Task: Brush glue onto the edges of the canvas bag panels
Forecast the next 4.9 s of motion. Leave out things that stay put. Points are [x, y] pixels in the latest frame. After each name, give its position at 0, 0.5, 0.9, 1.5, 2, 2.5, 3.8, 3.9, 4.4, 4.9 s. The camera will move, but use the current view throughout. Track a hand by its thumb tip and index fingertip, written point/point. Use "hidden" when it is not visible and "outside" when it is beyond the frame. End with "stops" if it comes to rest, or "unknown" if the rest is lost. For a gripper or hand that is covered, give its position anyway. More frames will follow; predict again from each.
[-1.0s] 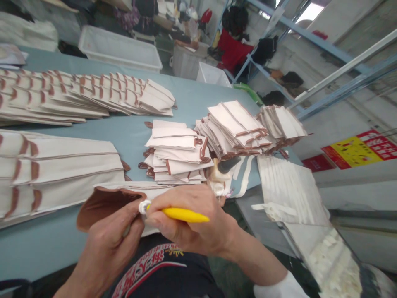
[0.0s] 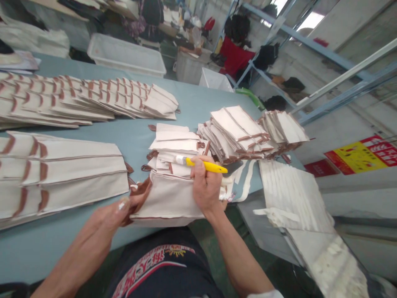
yellow-handled glue brush: [198, 165] [216, 165] [188, 187] [182, 212] [163, 237] [167, 239] [156, 234] [156, 239] [191, 214] [193, 226]
canvas bag panel with brown trim: [167, 199] [169, 197] [165, 190] [147, 184] [146, 189] [135, 200] [133, 206] [132, 206] [151, 197] [151, 194]
left hand: [131, 200]/[147, 205] [155, 205]/[156, 216] [150, 207]/[150, 221] [139, 204]/[142, 220] [139, 212]/[144, 226] [144, 211]/[150, 224] [149, 224]/[155, 230] [147, 220]/[155, 223] [135, 216]/[144, 213] [134, 220]/[144, 222]
right hand: [197, 160]/[190, 161] [214, 156]/[211, 165] [195, 172]/[186, 187] [178, 209]/[175, 209] [156, 243]/[147, 234] [152, 239]/[159, 241] [145, 250]/[157, 240] [147, 248]/[160, 237] [189, 215]/[180, 217] [188, 221]/[172, 233]

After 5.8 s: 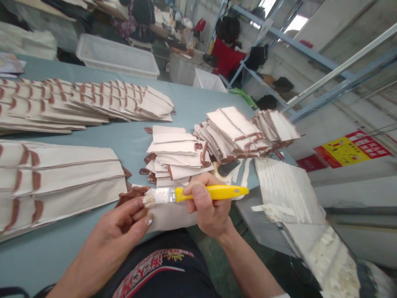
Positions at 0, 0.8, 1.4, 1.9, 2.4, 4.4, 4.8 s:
yellow-handled glue brush: [194, 194] [187, 180] [174, 175] [203, 179] [183, 176] [178, 239] [204, 213]
canvas bag panel with brown trim: [167, 214] [177, 223] [170, 229] [173, 217] [159, 213] [158, 192] [135, 197]
left hand: [162, 223]/[155, 215] [162, 220]/[162, 215] [153, 215]/[159, 208] [161, 214]/[150, 204] [153, 213]/[151, 193] [129, 217]/[131, 220] [135, 231]/[143, 238]
right hand: [190, 183]/[180, 197] [177, 166]/[174, 191] [178, 152]/[171, 173] [214, 169]/[195, 178] [174, 176]/[168, 174] [171, 255]/[160, 252] [214, 194]/[201, 213]

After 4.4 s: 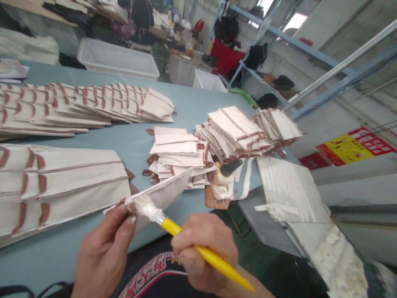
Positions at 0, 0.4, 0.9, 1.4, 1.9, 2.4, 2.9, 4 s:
yellow-handled glue brush: [186, 238] [211, 213] [205, 194] [188, 253] [211, 194] [212, 193] [213, 192] [245, 193]
canvas bag panel with brown trim: [163, 193] [140, 198] [142, 200] [141, 198] [125, 190] [104, 142] [85, 192] [100, 184]
left hand: [135, 218]/[136, 221] [140, 232]/[149, 239] [143, 235]/[152, 241] [144, 228]/[151, 234] [118, 191]/[129, 188] [91, 126]/[107, 141] [62, 197]/[56, 191] [155, 190]/[153, 181]
right hand: [181, 254]/[168, 252] [221, 193]/[207, 212] [205, 177]/[198, 194] [169, 254]/[168, 265] [205, 181]/[206, 195] unknown

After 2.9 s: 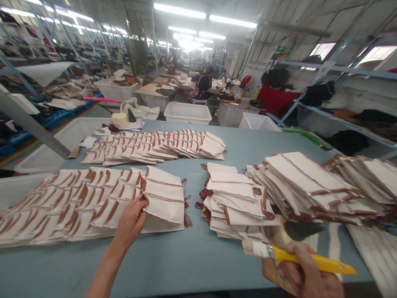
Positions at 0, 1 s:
yellow-handled glue brush: [295, 257] [346, 280]
canvas bag panel with brown trim: [163, 209] [177, 206]
left hand: [150, 207]/[148, 201] [214, 226]/[211, 214]
right hand: [289, 238]/[285, 252] [367, 267]/[345, 279]

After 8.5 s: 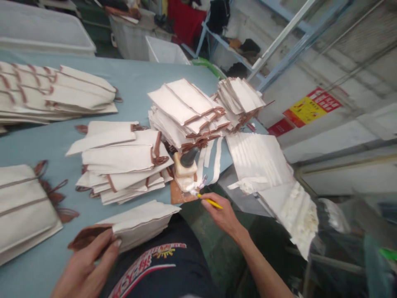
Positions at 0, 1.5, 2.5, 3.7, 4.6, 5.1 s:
yellow-handled glue brush: [207, 199] [114, 274] [117, 245] [71, 280] outside [76, 294]
canvas bag panel with brown trim: hidden [62, 268] [69, 251] [76, 243] outside [70, 277]
right hand: [204, 200]/[200, 201] [111, 238]/[129, 253] [116, 206]/[140, 221] [67, 255]/[108, 247] unknown

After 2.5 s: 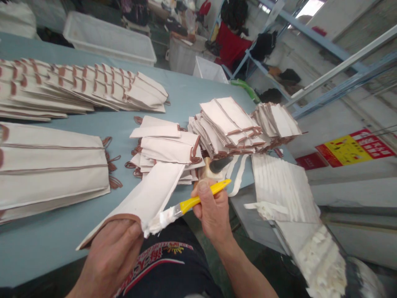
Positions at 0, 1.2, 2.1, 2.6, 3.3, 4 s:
yellow-handled glue brush: [187, 205] [186, 207] [179, 217] [199, 213] [150, 279] [176, 163]
canvas bag panel with brown trim: [141, 201] [148, 197] [145, 233] [153, 216] [147, 204] [148, 208]
left hand: [134, 229]/[145, 236] [124, 210]/[130, 210] [137, 242]/[129, 217] [133, 217]/[120, 220] [122, 227]/[118, 231] [135, 233]/[140, 222]
right hand: [200, 176]/[196, 197] [208, 186]/[192, 201] [209, 205]/[188, 210] [215, 203]/[199, 211] outside/[124, 291] [166, 154]/[158, 158]

